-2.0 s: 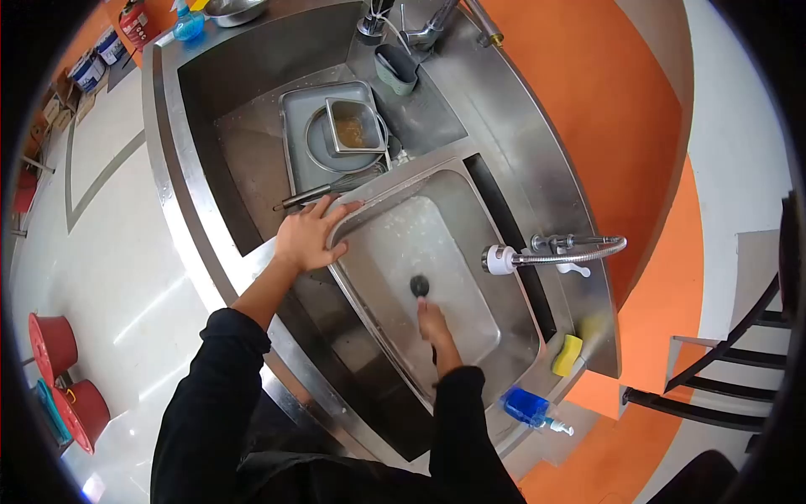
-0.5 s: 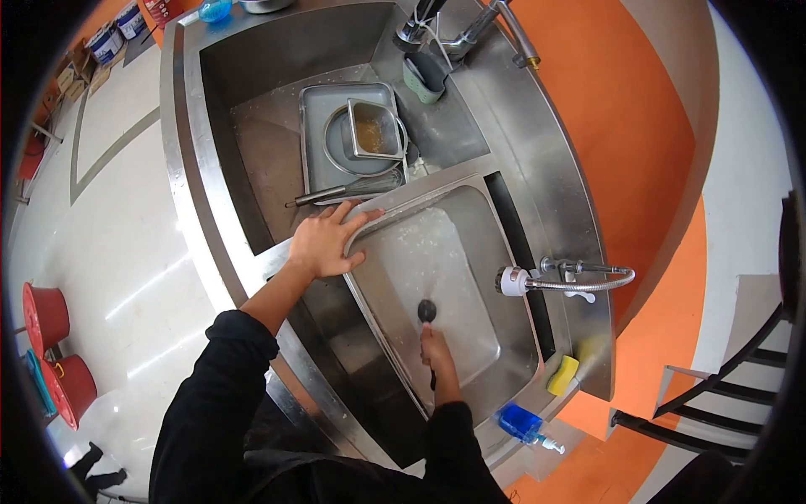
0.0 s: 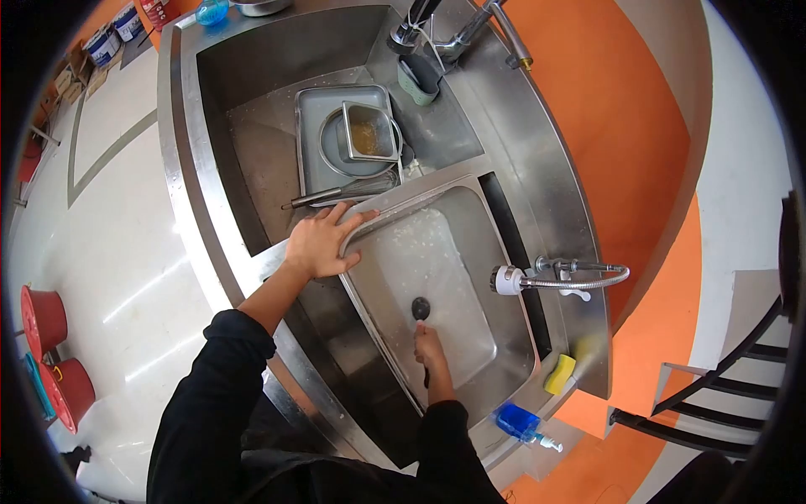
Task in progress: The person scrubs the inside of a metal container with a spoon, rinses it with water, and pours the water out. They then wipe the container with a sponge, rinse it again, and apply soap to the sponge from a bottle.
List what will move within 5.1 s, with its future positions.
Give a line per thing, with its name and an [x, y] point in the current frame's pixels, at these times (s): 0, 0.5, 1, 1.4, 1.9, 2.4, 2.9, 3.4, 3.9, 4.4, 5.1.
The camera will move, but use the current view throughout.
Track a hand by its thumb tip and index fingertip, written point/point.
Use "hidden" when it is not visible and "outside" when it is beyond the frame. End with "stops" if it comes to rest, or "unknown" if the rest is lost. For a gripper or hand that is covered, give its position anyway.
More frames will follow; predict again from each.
black long-handled scrubbing spoon: [421, 316] [405, 323] [398, 288] [431, 251] [435, 244] [437, 253] [435, 247] [409, 242] [433, 245] [409, 247] [428, 223]
large rectangular steel container: [433, 296] [432, 296] [436, 295] [443, 291] [446, 284] [443, 283] [440, 283] [444, 288] [458, 301] [458, 301] [462, 309]
right hand: [418, 314]/[414, 333] [404, 326]/[402, 345] [397, 284]/[394, 304] [430, 255]/[426, 272] [434, 246]/[428, 265] [435, 254]/[434, 274] [433, 250]/[431, 268] [412, 248]/[415, 259] [434, 251]/[435, 260] [413, 253]/[410, 259] [426, 227]/[419, 234]

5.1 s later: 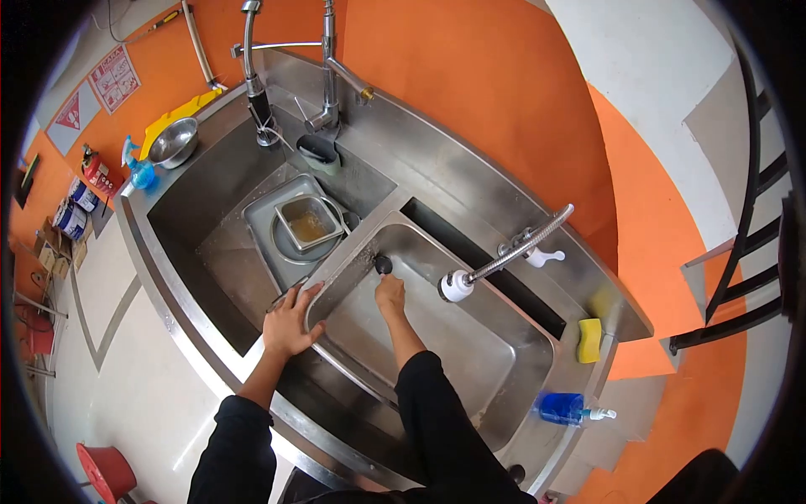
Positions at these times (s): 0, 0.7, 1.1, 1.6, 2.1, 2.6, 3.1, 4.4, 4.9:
black long-handled scrubbing spoon: [384, 270] [367, 300] [395, 301] [414, 291] [427, 293] [431, 292] [422, 291] [407, 279] [414, 296]
large rectangular steel container: [428, 330] [422, 334] [410, 339] [415, 341] [406, 333] [400, 330] [390, 331] stops
right hand: [383, 274]/[383, 283] [370, 305]/[374, 309] [396, 306]/[401, 310] [415, 299]/[420, 306] [427, 303]/[433, 307] [430, 301]/[435, 304] [422, 301]/[431, 305] [408, 289]/[417, 294] [414, 303]/[422, 307]

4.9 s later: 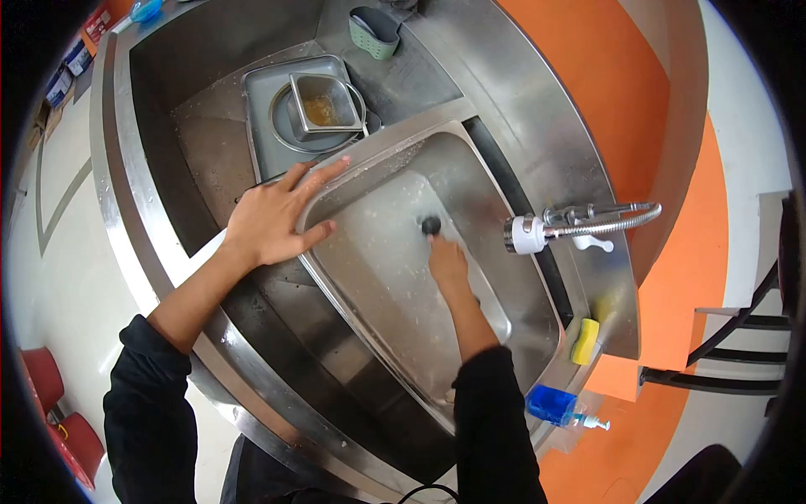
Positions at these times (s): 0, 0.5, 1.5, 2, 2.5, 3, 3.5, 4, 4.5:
black long-handled scrubbing spoon: [432, 232] [455, 243] [459, 333] [452, 342] [456, 320] [449, 304] [439, 297] [443, 324] [444, 369]
right hand: [430, 241]/[436, 247] [452, 252]/[454, 258] [457, 341]/[461, 346] [451, 350]/[455, 356] [453, 329]/[457, 334] [447, 315]/[452, 320] [438, 307]/[444, 313] [443, 336]/[448, 343] [443, 380]/[449, 385]

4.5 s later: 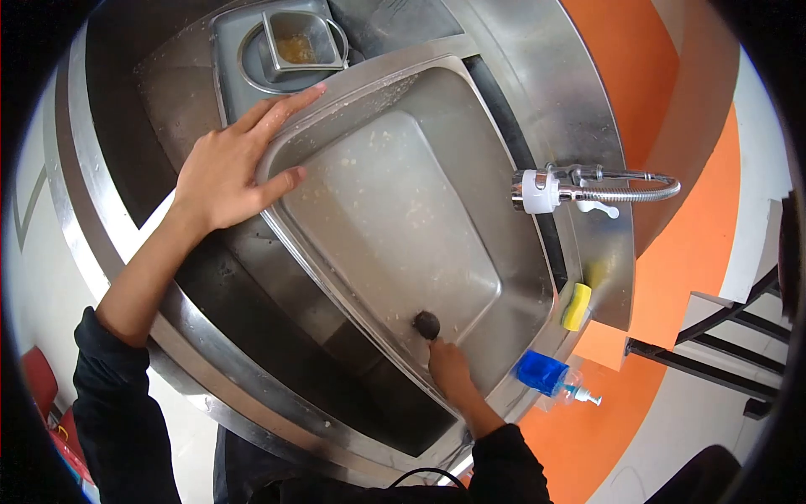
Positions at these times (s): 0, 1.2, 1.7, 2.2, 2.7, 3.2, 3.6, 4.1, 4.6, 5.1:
black long-handled scrubbing spoon: [431, 331] [412, 299] [422, 327] [435, 342] [419, 289] [421, 335] [347, 181] [343, 243] [341, 189] [438, 209]
large rectangular steel container: [405, 224] [422, 234] [417, 231] [418, 232] [421, 230] [412, 222] [419, 228] [419, 230] stops
right hand: [430, 343]/[436, 349] [414, 310]/[422, 311] [421, 337]/[430, 337] [437, 351]/[444, 350] [421, 302]/[429, 303] [420, 342]/[430, 338] [349, 193]/[356, 202] [350, 257]/[355, 257] [347, 201]/[349, 209] [437, 220]/[436, 229]

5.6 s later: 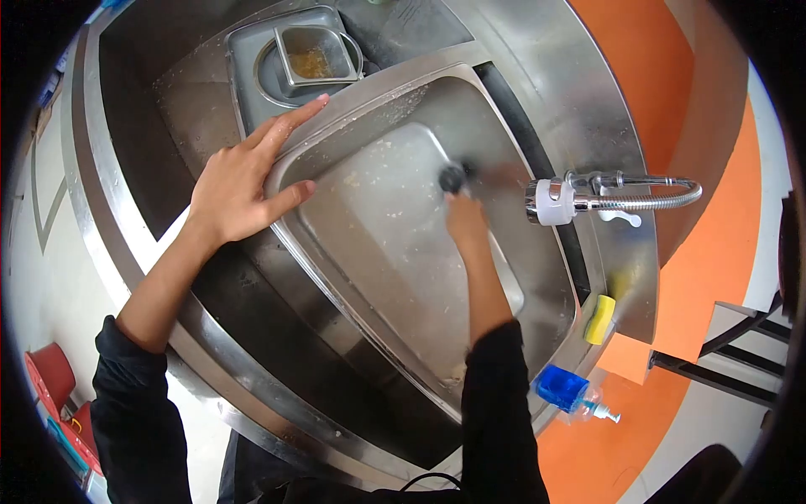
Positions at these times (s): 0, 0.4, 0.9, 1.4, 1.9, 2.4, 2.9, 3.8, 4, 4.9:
black long-handled scrubbing spoon: [455, 188] [477, 269] [498, 345] [477, 360] [477, 365] [477, 362] [476, 367] [469, 342] [490, 330] [471, 364]
large rectangular steel container: [423, 239] [414, 239] [426, 252] [427, 249] [430, 248] [428, 251] [424, 252] [429, 252] [430, 252] [436, 258]
left hand: [301, 190]/[320, 102] [301, 188]/[315, 100] [305, 191]/[322, 109] [305, 192]/[314, 105] [305, 191]/[316, 107] [302, 190]/[319, 109] [303, 196]/[316, 111] [296, 180]/[294, 136] [280, 176]/[284, 131] [289, 173]/[289, 139]
right hand: [446, 197]/[449, 207] [472, 281]/[475, 288] [504, 344]/[504, 345] [482, 355]/[487, 352] [487, 360]/[493, 354] [482, 355]/[486, 350] [488, 350]/[490, 352] [470, 337]/[481, 328] [487, 335]/[502, 327] [474, 360]/[486, 357]

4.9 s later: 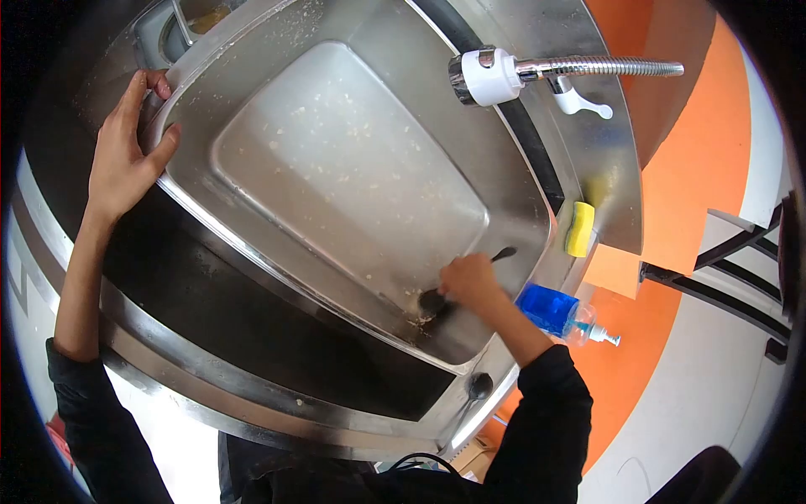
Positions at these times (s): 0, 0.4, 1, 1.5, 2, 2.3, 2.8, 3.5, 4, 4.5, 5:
black long-handled scrubbing spoon: [441, 295] [449, 282] [439, 297] [455, 307] [438, 316] [474, 265] [487, 267] [479, 270] [490, 253] [377, 128] [367, 99]
large rectangular steel container: [356, 173] [355, 173] [343, 172] [353, 165] [355, 158] [355, 160] [327, 161] [292, 160] [291, 156] [350, 149] [393, 144]
right hand: [443, 290]/[456, 285] [451, 267]/[452, 270] [444, 287]/[450, 279] [456, 310]/[462, 307] [448, 315]/[451, 316] [476, 266]/[484, 267] [495, 258]/[498, 259] [489, 266]/[494, 269] [492, 262]/[495, 263] [376, 142]/[377, 152] [352, 108]/[352, 123]

